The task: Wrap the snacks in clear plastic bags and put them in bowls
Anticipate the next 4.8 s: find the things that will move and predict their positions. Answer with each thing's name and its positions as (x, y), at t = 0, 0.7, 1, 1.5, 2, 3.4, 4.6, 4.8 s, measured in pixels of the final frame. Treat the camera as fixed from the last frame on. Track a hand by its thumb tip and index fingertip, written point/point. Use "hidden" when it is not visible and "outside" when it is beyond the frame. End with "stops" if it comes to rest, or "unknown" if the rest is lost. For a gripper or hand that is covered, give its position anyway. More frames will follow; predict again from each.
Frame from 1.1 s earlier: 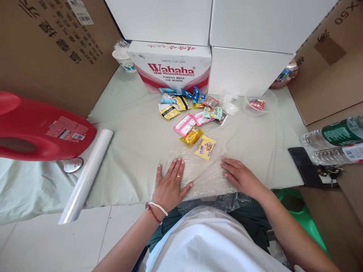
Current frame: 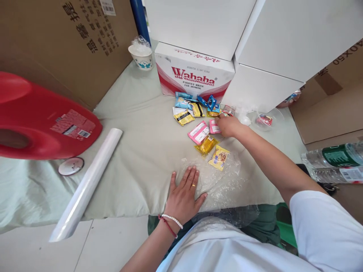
pink snack packet: (214, 126) (201, 133) (228, 119) (212, 184) (215, 183) (215, 180) (212, 181) (211, 181)
pink snack packet: (199, 133) (199, 138) (225, 121) (212, 190) hidden hidden hidden hidden
clear plastic wrap sheet: (220, 185) (220, 187) (228, 189) (221, 195) (216, 187) (213, 183) (233, 187) (228, 186)
left hand: (205, 193)/(200, 171) (205, 192)/(200, 170) (205, 192)/(198, 168) (200, 193)/(197, 169) (200, 219)/(208, 216) (192, 177)/(191, 179) (219, 199)/(229, 182) (221, 199)/(229, 182)
right hand: (220, 130)/(216, 121) (208, 139)/(199, 127) (224, 136)/(227, 115) (221, 188)/(210, 175) (250, 209)/(241, 205) (224, 170)/(219, 171) (254, 182)/(248, 176) (237, 181)/(237, 173)

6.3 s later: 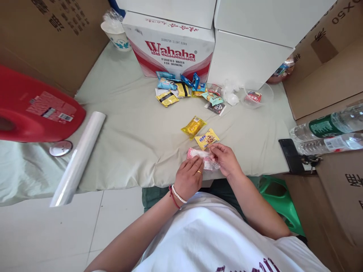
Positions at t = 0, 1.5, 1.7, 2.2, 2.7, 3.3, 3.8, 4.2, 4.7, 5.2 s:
pink snack packet: (201, 159) (202, 161) (200, 162) (193, 161) (214, 149) (241, 132) (247, 95) stops
clear plastic wrap sheet: (204, 160) (202, 162) (200, 163) (193, 162) (214, 149) (241, 133) (247, 95) stops
clear plastic wrap sheet: (232, 99) (232, 99) (232, 99) (232, 99) (232, 99) (232, 99) (232, 99) (232, 99) (224, 122) (196, 165)
left hand: (201, 172)/(208, 164) (195, 170)/(202, 162) (195, 170)/(201, 163) (196, 177)/(202, 165) unknown
right hand: (207, 148)/(206, 149) (209, 169)/(205, 165) (208, 171)/(202, 162) (202, 165)/(193, 160) (215, 158)/(209, 150) (242, 129)/(241, 128) (247, 90)/(250, 90) (250, 73)/(252, 74) (234, 113)/(232, 114) (254, 106)/(250, 105)

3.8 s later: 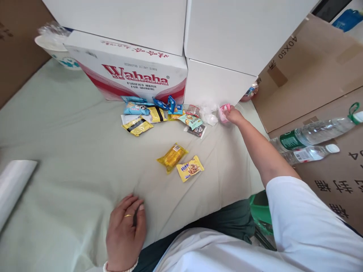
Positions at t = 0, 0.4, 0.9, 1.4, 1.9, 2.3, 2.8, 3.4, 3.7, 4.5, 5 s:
clear plastic wrap sheet: (211, 119) (211, 119) (208, 146) (182, 204) (172, 215) (169, 205) (182, 203) (205, 207) (195, 200) (178, 209) (184, 205)
left hand: (142, 207)/(143, 201) (145, 208)/(147, 205) (145, 217)/(144, 208) (182, 202)/(179, 199) (163, 214)/(168, 209) (160, 211)/(158, 204) (173, 203)/(171, 201) (199, 218)/(192, 215) (173, 212)/(179, 214) (156, 221)/(167, 220) (169, 194)/(149, 181)
right hand: (225, 110)/(227, 109) (226, 96)/(227, 96) (217, 140)/(215, 140) (235, 131)/(230, 128) (226, 114)/(227, 115) (226, 115)/(228, 113) (190, 198)/(185, 188) (210, 184)/(207, 183) (230, 208)/(230, 214) (186, 197)/(186, 199) (202, 190)/(202, 191)

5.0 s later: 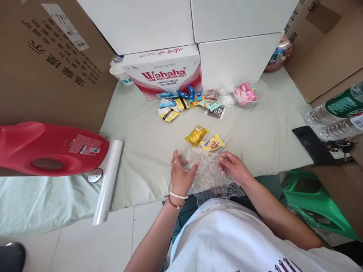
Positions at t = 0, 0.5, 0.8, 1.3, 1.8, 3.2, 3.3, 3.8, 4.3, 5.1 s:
pale yellow cookie packet: (212, 144) (212, 144) (212, 144) (212, 144) (224, 126) (167, 117) (169, 115) (236, 162) (261, 171) (207, 162)
yellow packet with black stripe: (170, 115) (170, 115) (170, 115) (170, 115) (170, 115) (167, 120) (168, 119) (230, 166) (251, 172) hidden
clear plastic wrap sheet: (208, 172) (206, 170) (213, 171) (218, 171) (216, 164) (207, 161) (207, 161) (210, 164) (216, 164) (206, 168)
left hand: (194, 162)/(180, 153) (172, 151)/(172, 154) (196, 167)/(195, 159) (198, 169)/(189, 154) (197, 170)/(190, 154) (201, 171)/(185, 153) (201, 171)/(185, 153) (194, 165)/(186, 150) (201, 167)/(187, 149) (187, 191)/(197, 178)
right hand: (219, 157)/(221, 161) (232, 158)/(233, 163) (229, 156)/(229, 161) (229, 144)/(219, 136) (224, 132)/(221, 124) (173, 116)/(165, 110) (174, 116)/(167, 110) (245, 170)/(225, 147) (271, 183)/(249, 165) (219, 171)/(209, 158)

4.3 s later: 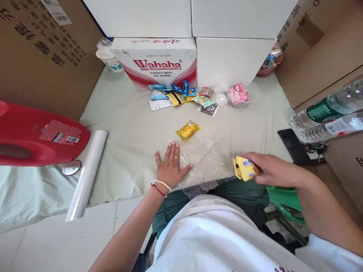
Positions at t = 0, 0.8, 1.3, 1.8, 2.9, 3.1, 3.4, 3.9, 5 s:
pale yellow cookie packet: (247, 168) (197, 158) (199, 157) (199, 157) (199, 158) (199, 157) (193, 155) (193, 156) (193, 151)
clear plastic wrap sheet: (205, 161) (195, 164) (199, 164) (196, 156) (198, 152) (199, 152) (200, 155) (199, 157) (203, 155)
left hand: (190, 163)/(177, 145) (174, 187)/(186, 174) (186, 186)/(190, 184) (175, 158)/(170, 152) (194, 166)/(199, 156) (194, 166)/(199, 157) (186, 166)/(192, 162) (177, 145)/(172, 144) (197, 163)/(202, 153)
right hand: (256, 179)/(237, 162) (208, 167)/(199, 154) (227, 173)/(222, 173) (214, 139)/(211, 136) (197, 139)/(193, 131) (198, 138)/(194, 139) (199, 165)/(187, 163) (199, 168)/(189, 166) (214, 153)/(214, 153)

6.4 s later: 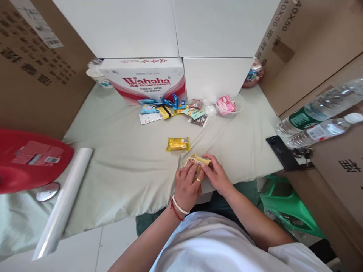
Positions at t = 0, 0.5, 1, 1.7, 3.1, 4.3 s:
pale yellow cookie packet: (199, 162) (249, 101) (234, 97) (238, 99) stops
clear plastic wrap sheet: (199, 162) (249, 101) (234, 97) (238, 99) stops
clear plastic wrap sheet: (210, 110) (210, 110) (210, 110) (215, 139) (207, 174) (202, 164)
left hand: (199, 177)/(207, 169) (150, 181)/(152, 176) (147, 183)/(149, 179) (146, 185)/(146, 181) (189, 181)/(187, 171) (192, 163)/(189, 167)
right hand: (202, 163)/(202, 158) (254, 102)/(255, 98) (231, 94)/(232, 92) (214, 141)/(215, 142) (223, 161)/(224, 160) (209, 166)/(213, 165)

